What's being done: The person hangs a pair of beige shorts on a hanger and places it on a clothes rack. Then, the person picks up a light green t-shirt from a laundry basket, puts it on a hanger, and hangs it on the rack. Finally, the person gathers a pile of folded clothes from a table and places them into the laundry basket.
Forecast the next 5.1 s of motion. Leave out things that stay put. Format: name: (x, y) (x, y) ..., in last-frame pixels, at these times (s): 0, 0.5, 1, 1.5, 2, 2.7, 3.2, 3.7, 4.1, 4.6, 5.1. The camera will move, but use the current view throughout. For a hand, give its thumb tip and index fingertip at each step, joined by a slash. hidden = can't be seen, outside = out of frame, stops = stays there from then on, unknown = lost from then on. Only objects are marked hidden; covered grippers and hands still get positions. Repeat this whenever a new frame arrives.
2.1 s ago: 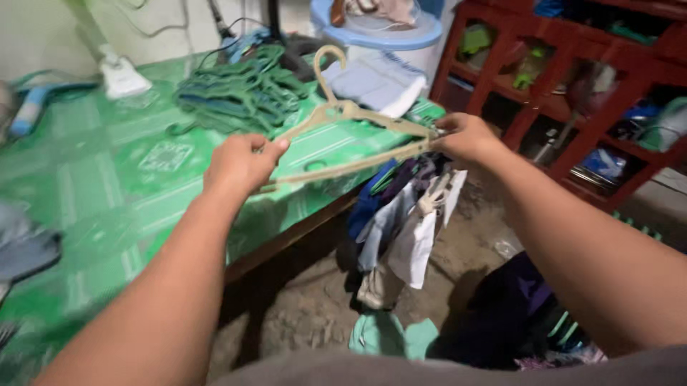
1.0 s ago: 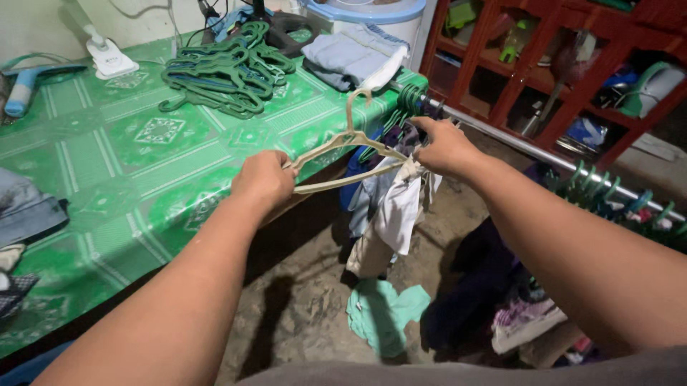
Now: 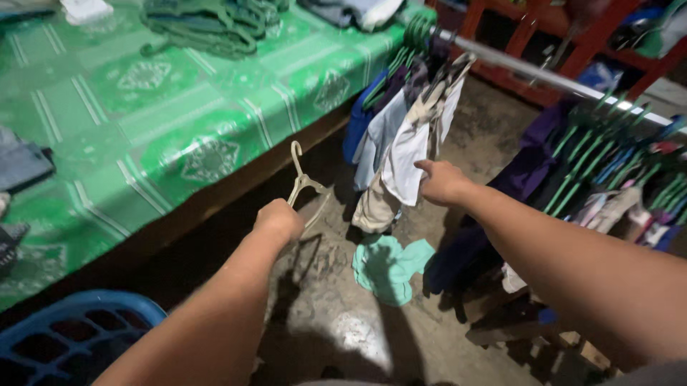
beige plastic hanger: (305, 202) (300, 228) (290, 228) (286, 231) (295, 238) (322, 227) (347, 145) outside outside outside (325, 12)
light green t-shirt: (389, 266) (389, 266) (389, 266) (374, 280) (372, 277) (373, 238) (374, 224) (353, 161) (335, 174) (382, 177) (458, 141)
left hand: (294, 219)/(288, 216) (298, 250)/(294, 247) (297, 240)/(296, 239) (286, 241)/(291, 237) (290, 245)/(296, 242) (357, 253)/(349, 256) (371, 192)/(360, 193) (298, 23)/(295, 46) outside/(245, 19) (247, 20)/outside (214, 38)/(227, 35)
right hand: (426, 183)/(417, 164) (402, 244)/(397, 220) (387, 265)/(387, 250) (376, 269)/(377, 273) (379, 258)/(382, 259) (377, 183)/(372, 184) (381, 106)/(377, 112) (431, 89)/(422, 60) (473, 12)/outside (465, 26)/(394, 6) (487, 24)/(454, 3)

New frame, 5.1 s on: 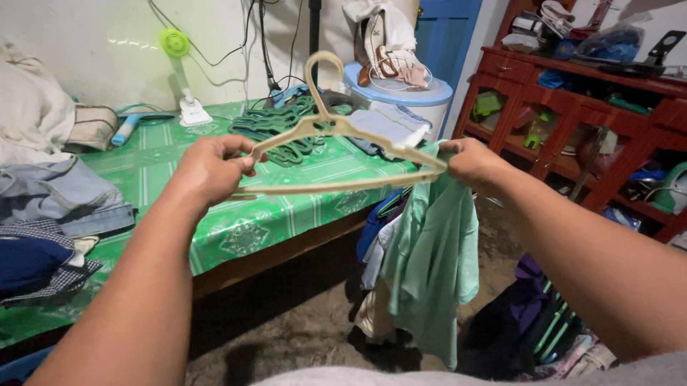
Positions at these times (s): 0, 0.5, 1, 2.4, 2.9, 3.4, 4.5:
beige plastic hanger: (331, 152) (384, 163) (390, 139) (426, 159) (410, 170) (403, 166) (390, 186)
light green t-shirt: (432, 252) (397, 250) (406, 252) (383, 278) (364, 279) (382, 276) (380, 285)
left hand: (256, 160)/(265, 158) (321, 162)/(329, 160) (374, 208)/(375, 199) (314, 182)/(327, 179) (289, 167)/(294, 176) (307, 156)/(305, 145) (326, 169)/(322, 173)
right hand: (453, 170)/(433, 152) (407, 160)/(386, 143) (393, 131)/(389, 127) (432, 152)/(428, 146) (420, 169)/(423, 165) (413, 159)/(410, 156) (405, 178)/(400, 174)

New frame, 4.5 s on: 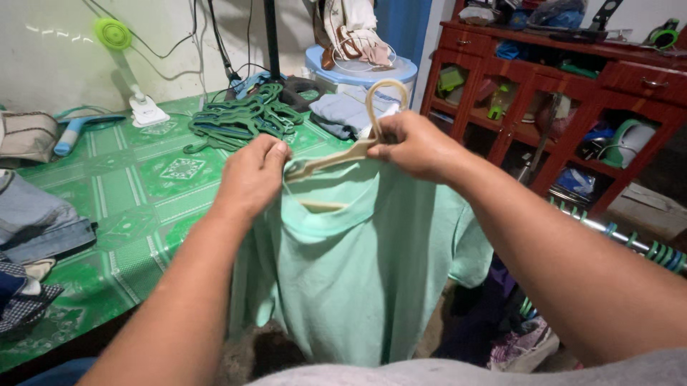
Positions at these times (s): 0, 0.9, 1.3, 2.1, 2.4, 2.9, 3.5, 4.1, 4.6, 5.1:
beige plastic hanger: (356, 163) (354, 168) (318, 157) (333, 147) (331, 151) (358, 157) (388, 149) (380, 148) (369, 154) (353, 163)
light green t-shirt: (354, 263) (353, 264) (321, 258) (326, 261) (333, 263) (348, 264) (361, 252) (352, 256) (364, 266) (346, 268)
left hand: (289, 151)/(285, 156) (330, 165)/(320, 163) (285, 147)/(281, 141) (286, 140)/(283, 138) (287, 143)/(283, 138) (319, 157)/(312, 141) (224, 164)/(225, 169) (265, 142)/(260, 145) (319, 145)/(320, 136) (323, 156)/(316, 151)
right hand: (371, 154)/(366, 150) (358, 161)/(356, 154) (429, 188)/(423, 178) (399, 144)/(399, 138) (403, 122)/(402, 123) (367, 144)/(364, 145) (397, 130)/(392, 127) (384, 130)/(380, 131) (381, 139)/(377, 140) (377, 168)/(380, 160)

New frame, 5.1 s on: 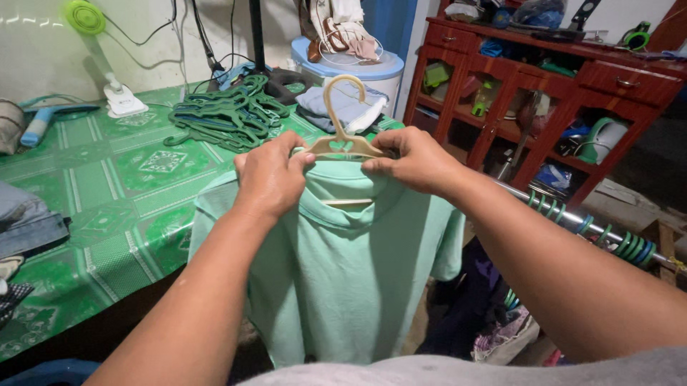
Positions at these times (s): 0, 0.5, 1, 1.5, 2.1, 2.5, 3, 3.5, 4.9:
beige plastic hanger: (341, 163) (320, 168) (302, 169) (293, 177) (318, 190) (363, 172) (424, 157) (458, 161) (443, 171)
light green t-shirt: (335, 268) (312, 274) (295, 278) (276, 276) (300, 283) (348, 257) (414, 224) (436, 220) (423, 222)
left hand: (311, 156)/(304, 151) (290, 157)/(282, 152) (279, 161)/(272, 157) (278, 165)/(279, 156) (304, 184)/(302, 176) (335, 169)/(331, 163) (387, 164)/(388, 153) (413, 176)/(418, 165) (422, 183)/(420, 181)
right hand: (365, 168)/(368, 160) (376, 165)/(379, 162) (358, 157)/(359, 156) (360, 179)/(359, 175) (366, 170)/(369, 171) (407, 165)/(408, 167) (430, 160)/(424, 157) (474, 192)/(471, 169) (495, 220)/(498, 188)

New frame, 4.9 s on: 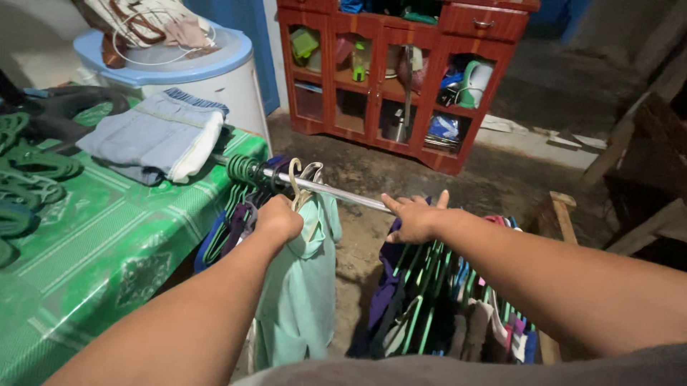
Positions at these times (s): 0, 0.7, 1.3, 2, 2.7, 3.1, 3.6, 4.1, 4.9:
beige plastic hanger: (303, 208) (293, 203) (300, 210) (288, 195) stops
light green t-shirt: (298, 284) (291, 272) (297, 274) (283, 257) stops
left hand: (293, 215)/(292, 209) (289, 211)/(291, 211) (296, 223)/(296, 223) (284, 198)/(271, 177) (286, 211)/(288, 170) (284, 211)/(269, 166) (287, 210)/(288, 167) (289, 216)/(278, 171) (274, 210)/(263, 170)
right hand: (387, 242)/(384, 195) (377, 246)/(373, 189) (377, 252)/(376, 191) (376, 252)/(374, 191) (378, 255)/(375, 193) (378, 256)/(374, 191) (370, 256)/(354, 192) (371, 253)/(354, 193) (373, 260)/(355, 193)

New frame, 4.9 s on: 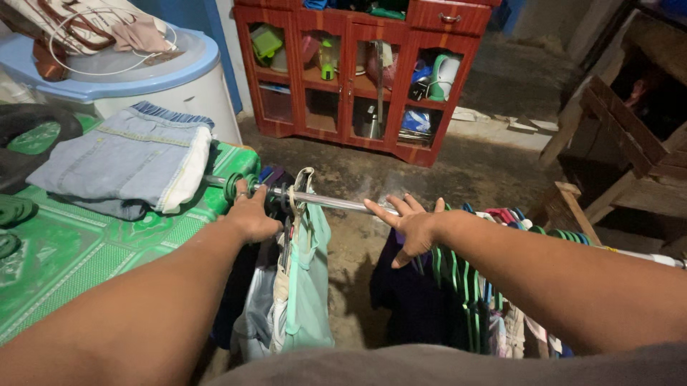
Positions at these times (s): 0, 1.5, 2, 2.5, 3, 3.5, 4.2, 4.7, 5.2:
light green t-shirt: (307, 281) (307, 281) (307, 281) (307, 281) (307, 281) (307, 281) (308, 302) (317, 263) (317, 263)
left hand: (280, 228)/(260, 186) (291, 234)/(281, 180) (283, 230)/(264, 177) (259, 220)/(238, 169) (275, 236)/(254, 181) (287, 239)/(290, 181) (299, 235)/(294, 191) (325, 232)/(312, 197) (406, 256)/(421, 199)
right hand: (397, 269)/(367, 202) (397, 268)/(366, 201) (394, 268)/(365, 201) (397, 267)/(366, 200) (399, 267)/(367, 200) (399, 264)/(373, 200) (437, 231)/(431, 191) (483, 256)/(478, 223) (495, 256)/(485, 219)

